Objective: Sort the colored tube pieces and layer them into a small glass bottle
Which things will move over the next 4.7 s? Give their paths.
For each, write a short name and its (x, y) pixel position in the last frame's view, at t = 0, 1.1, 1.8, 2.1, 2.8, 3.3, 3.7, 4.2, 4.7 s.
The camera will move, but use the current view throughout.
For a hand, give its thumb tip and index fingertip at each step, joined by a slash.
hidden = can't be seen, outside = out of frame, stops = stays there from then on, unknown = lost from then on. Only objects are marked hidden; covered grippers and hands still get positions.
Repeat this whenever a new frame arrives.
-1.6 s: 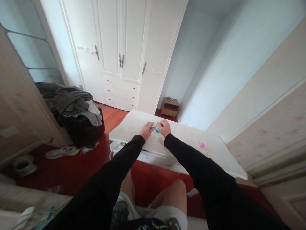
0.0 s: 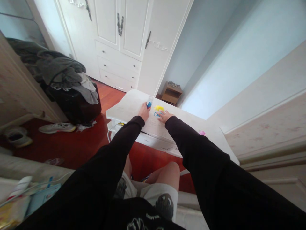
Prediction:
small glass bottle: (150, 102) (156, 89) (156, 94) (158, 97) (159, 103) (160, 104) (161, 104) (161, 104) (159, 97)
bunch of blue tube pieces: hidden hidden (159, 114) (161, 111) (164, 106) (165, 106) (166, 105) hidden hidden
left hand: (149, 110)/(149, 105) (156, 95)/(156, 92) (155, 100)/(156, 97) (155, 101)/(157, 98) (157, 105)/(161, 103) (157, 107)/(161, 104) (158, 106)/(161, 103) (158, 107)/(161, 104) (160, 102)/(159, 100)
right hand: (158, 118)/(156, 112) (161, 108)/(160, 108) (156, 115)/(157, 115) (160, 111)/(160, 112) (164, 107)/(165, 107) (166, 106)/(164, 107) (167, 105)/(168, 104) (168, 105)/(168, 104) (163, 116)/(161, 113)

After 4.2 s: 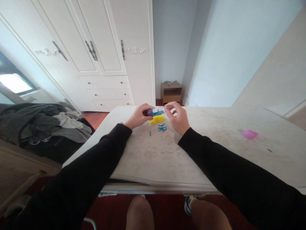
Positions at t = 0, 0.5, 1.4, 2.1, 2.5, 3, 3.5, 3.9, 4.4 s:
small glass bottle: (156, 112) (148, 103) (152, 110) (154, 113) (155, 114) stops
bunch of blue tube pieces: (162, 127) (163, 128) (163, 112) (163, 114) (161, 116) (162, 114) (161, 115) hidden hidden
left hand: (153, 118)/(156, 112) (152, 111)/(150, 107) (149, 116)/(152, 109) (152, 118)/(156, 111) (153, 119)/(157, 112) (153, 119)/(157, 112) (154, 120)/(158, 113) stops
right hand: (166, 110)/(165, 108) (167, 130)/(162, 126) (165, 113)/(167, 114) (164, 115)/(164, 115) (163, 114)/(166, 115) (165, 111)/(165, 116) (164, 112)/(162, 119) (161, 116)/(158, 119) (166, 110)/(164, 117)

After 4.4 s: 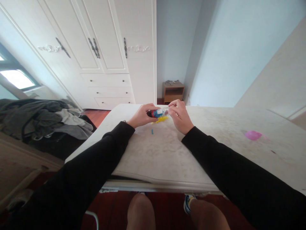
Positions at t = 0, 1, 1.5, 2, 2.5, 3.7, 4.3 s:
small glass bottle: (159, 113) (160, 115) (159, 114) (160, 114) (155, 101) (159, 110) (157, 103)
single blue tube piece: (152, 131) (152, 131) (152, 131) (152, 131) (152, 131) (167, 107) hidden
left hand: (158, 119)/(162, 113) (160, 122)/(161, 119) (160, 120)/(160, 118) (160, 121)/(160, 118) (156, 109)/(154, 108) (158, 116)/(161, 107) (157, 111)/(155, 105)
right hand: (169, 109)/(167, 116) (165, 111)/(163, 119) (167, 108)/(164, 115) (165, 110)/(164, 117) (165, 116)/(162, 114) (169, 107)/(169, 106) (162, 118)/(158, 116)

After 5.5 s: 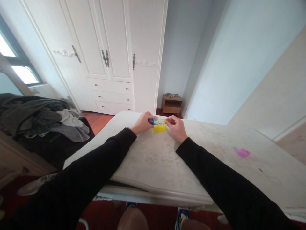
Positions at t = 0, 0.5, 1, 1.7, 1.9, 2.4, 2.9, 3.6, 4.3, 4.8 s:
small glass bottle: (157, 121) (158, 121) (158, 122) (158, 123) (158, 122) (159, 121) (159, 121) (156, 114) (155, 119) (157, 122)
bunch of yellow tube pieces: hidden hidden hidden hidden hidden hidden hidden (164, 127) (167, 121) (163, 123)
left hand: (152, 125)/(158, 119) (153, 126)/(158, 120) (154, 126)/(159, 120) (155, 128)/(161, 121) (155, 127)/(161, 121) (156, 127)/(161, 120) (158, 127)/(162, 120) (155, 121)/(156, 113) (150, 123)/(154, 116) (153, 126)/(158, 120)
right hand: (166, 122)/(166, 122) (166, 123)/(162, 124) (164, 122)/(167, 122) (163, 123)/(160, 126) (164, 122)/(161, 125) (164, 121)/(161, 126) (165, 121)/(162, 123) (165, 131)/(164, 125) (168, 123)/(168, 122) (164, 124)/(164, 125)

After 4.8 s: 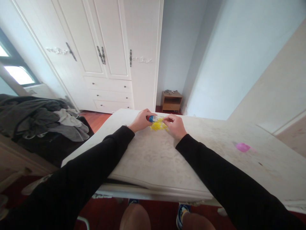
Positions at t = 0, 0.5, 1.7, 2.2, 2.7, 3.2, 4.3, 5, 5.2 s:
small glass bottle: (155, 119) (156, 119) (158, 120) (158, 116) (154, 111) (153, 111) (154, 119) stops
bunch of yellow tube pieces: hidden hidden hidden hidden (163, 126) (162, 124) (161, 121) stops
left hand: (152, 123)/(156, 117) (153, 124)/(158, 117) (155, 125)/(160, 120) (157, 124)/(156, 122) (159, 117)/(156, 113) (157, 117)/(155, 113) (154, 124)/(158, 116) stops
right hand: (163, 121)/(163, 121) (163, 119)/(165, 120) (163, 118)/(159, 123) (167, 116)/(166, 114) (161, 131)/(157, 120) (159, 127)/(158, 127) (162, 120)/(162, 121) (164, 117)/(162, 120) (165, 122)/(165, 118)

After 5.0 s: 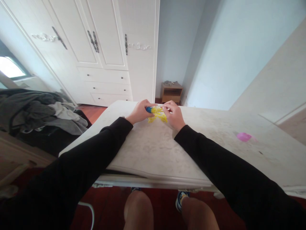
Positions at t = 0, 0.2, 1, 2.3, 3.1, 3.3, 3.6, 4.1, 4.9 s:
right hand: (163, 107)/(161, 111) (165, 113)/(164, 109) (164, 112)/(159, 111) (169, 115)/(163, 106) (161, 122)/(161, 112) (161, 123)/(160, 113) (166, 123)/(166, 116) (166, 119)/(167, 120) (164, 120)/(162, 114)

